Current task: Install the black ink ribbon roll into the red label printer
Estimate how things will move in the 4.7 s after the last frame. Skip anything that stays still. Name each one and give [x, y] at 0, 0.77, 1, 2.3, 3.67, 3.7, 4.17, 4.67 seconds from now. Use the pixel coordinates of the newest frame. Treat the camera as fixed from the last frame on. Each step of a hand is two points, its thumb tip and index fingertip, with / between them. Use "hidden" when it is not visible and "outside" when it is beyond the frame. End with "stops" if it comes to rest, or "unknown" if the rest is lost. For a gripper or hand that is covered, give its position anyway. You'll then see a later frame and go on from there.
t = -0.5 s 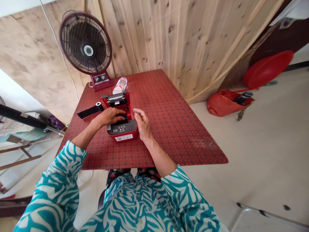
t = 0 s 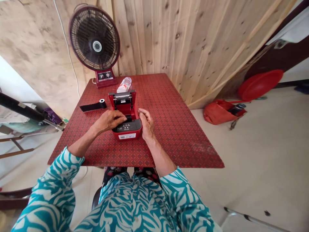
black ribbon roll with white core: [127, 118] [125, 122] [125, 122] [126, 121] hidden hidden hidden [127, 125]
left hand: [126, 119]/[127, 122] [109, 109]/[112, 109] [112, 114]/[112, 109] [102, 104]/[107, 98] [114, 120]/[113, 110] [113, 120]/[113, 110] [114, 125]/[113, 111] [114, 125]/[113, 111]
right hand: [141, 112]/[138, 109] [129, 129]/[126, 131] [131, 134]/[125, 135] [130, 137]/[127, 133] [138, 117]/[136, 107] [138, 117]/[136, 107] [143, 111]/[140, 108] [146, 112]/[141, 108]

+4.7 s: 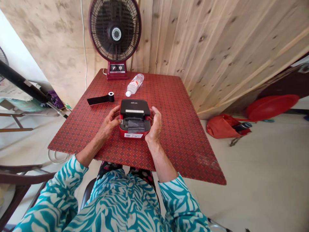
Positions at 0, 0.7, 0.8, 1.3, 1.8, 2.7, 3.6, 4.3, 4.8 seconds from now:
black ribbon roll with white core: [134, 123] [135, 111] [134, 114] [133, 109] [94, 94] [95, 107] stops
black ribbon roll with white core: [111, 97] [111, 97] [111, 97] [111, 97] [111, 97] [111, 97] [121, 101] [150, 101] [134, 111]
left hand: [121, 121]/[122, 106] [133, 117]/[136, 116] [137, 115]/[136, 113] [132, 112]/[134, 108] [97, 102]/[94, 92] [109, 100]/[107, 90] [115, 92]/[112, 97] [126, 125]/[123, 117] [126, 112]/[127, 109]
right hand: [157, 113]/[151, 108] [157, 114]/[149, 109] [156, 114]/[149, 109] [155, 113]/[147, 109] [155, 113]/[148, 110] [155, 113]/[148, 110] [153, 111]/[150, 104] [151, 105]/[148, 100] [134, 117]/[132, 107]

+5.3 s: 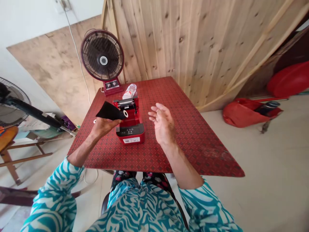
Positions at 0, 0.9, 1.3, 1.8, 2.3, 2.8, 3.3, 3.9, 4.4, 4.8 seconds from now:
black ribbon roll with white core: [122, 114] [131, 118] [130, 119] [128, 123] [128, 127] [130, 129] hidden hidden hidden hidden
left hand: [121, 119]/[118, 115] [126, 122]/[129, 118] [130, 124]/[133, 116] [126, 125]/[131, 122] [114, 102]/[113, 97] [120, 119]/[118, 109] [121, 123]/[117, 112] [121, 125]/[120, 115] [120, 125]/[121, 116] [119, 130]/[120, 118]
right hand: [158, 109]/[156, 105] [157, 114]/[156, 112] [149, 117]/[150, 111] [132, 120]/[129, 121] [133, 137]/[128, 139] [136, 140]/[129, 140] [139, 116]/[141, 111] [139, 120]/[140, 111] [140, 119]/[141, 111] [147, 117]/[145, 114]

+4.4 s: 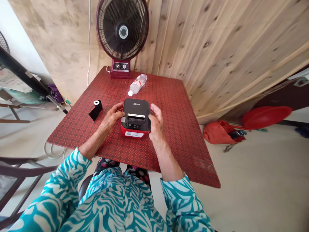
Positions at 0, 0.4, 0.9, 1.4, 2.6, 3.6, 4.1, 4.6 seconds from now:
black ribbon roll with white core: [98, 105] [98, 105] [98, 105] [98, 105] [98, 105] [98, 105] [98, 106] [117, 110]
black ribbon roll with white core: hidden hidden hidden [135, 110] [127, 95] [112, 94] stops
left hand: [125, 115]/[126, 105] [123, 120]/[125, 107] [123, 120]/[125, 107] [122, 120]/[125, 108] [124, 102]/[128, 94] [95, 104]/[93, 99] [98, 110]/[101, 104] [113, 109]/[117, 108]
right hand: [148, 114]/[150, 106] [154, 114]/[151, 110] [151, 116]/[148, 114] [151, 117]/[148, 113] stops

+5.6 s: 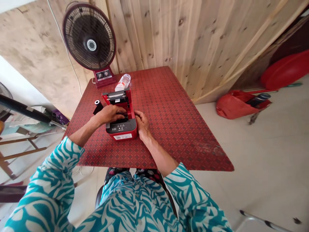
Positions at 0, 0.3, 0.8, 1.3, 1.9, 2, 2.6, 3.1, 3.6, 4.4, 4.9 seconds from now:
red label printer with black lid: [121, 119] [121, 119] [121, 119] [121, 119] [121, 119] [120, 118] [121, 122] [124, 121] stops
black ribbon roll with white core: [121, 118] [119, 120] [119, 119] [116, 120] [109, 126] [109, 126] [110, 126] hidden hidden hidden hidden
left hand: [123, 117]/[126, 116] [123, 125]/[124, 122] [123, 118]/[122, 121] [124, 118]/[125, 119] [100, 104]/[101, 95] [103, 103]/[103, 92] [100, 102]/[104, 96] [111, 120]/[107, 109] [111, 121]/[107, 110] [111, 127]/[110, 111] [111, 127]/[110, 111]
right hand: [135, 116]/[133, 112] [136, 116]/[133, 112] [137, 114]/[135, 110] [125, 118]/[124, 120] [128, 132]/[125, 133] [128, 133]/[125, 133] [130, 134]/[125, 134] [137, 117]/[136, 112] [133, 113]/[134, 107] [139, 116]/[135, 113] [140, 116]/[137, 114]

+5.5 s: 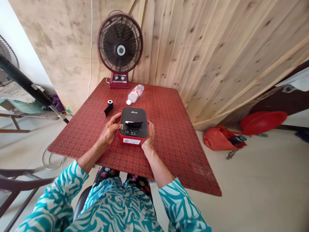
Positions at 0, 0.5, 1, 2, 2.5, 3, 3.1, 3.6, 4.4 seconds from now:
black ribbon roll with white core: hidden [142, 120] [142, 120] [144, 119] [101, 93] [100, 100] [100, 100] [102, 100] [106, 101]
black ribbon roll with white core: [110, 104] [110, 104] [110, 104] [110, 104] [110, 104] [110, 104] [110, 104] [112, 102] [139, 117]
left hand: [121, 126]/[123, 114] [121, 126]/[121, 114] [122, 122]/[124, 117] [130, 119]/[133, 116] [102, 96]/[98, 90] [101, 101]/[99, 97] [101, 100]/[99, 97] [109, 102]/[109, 100] [134, 119]/[137, 113]

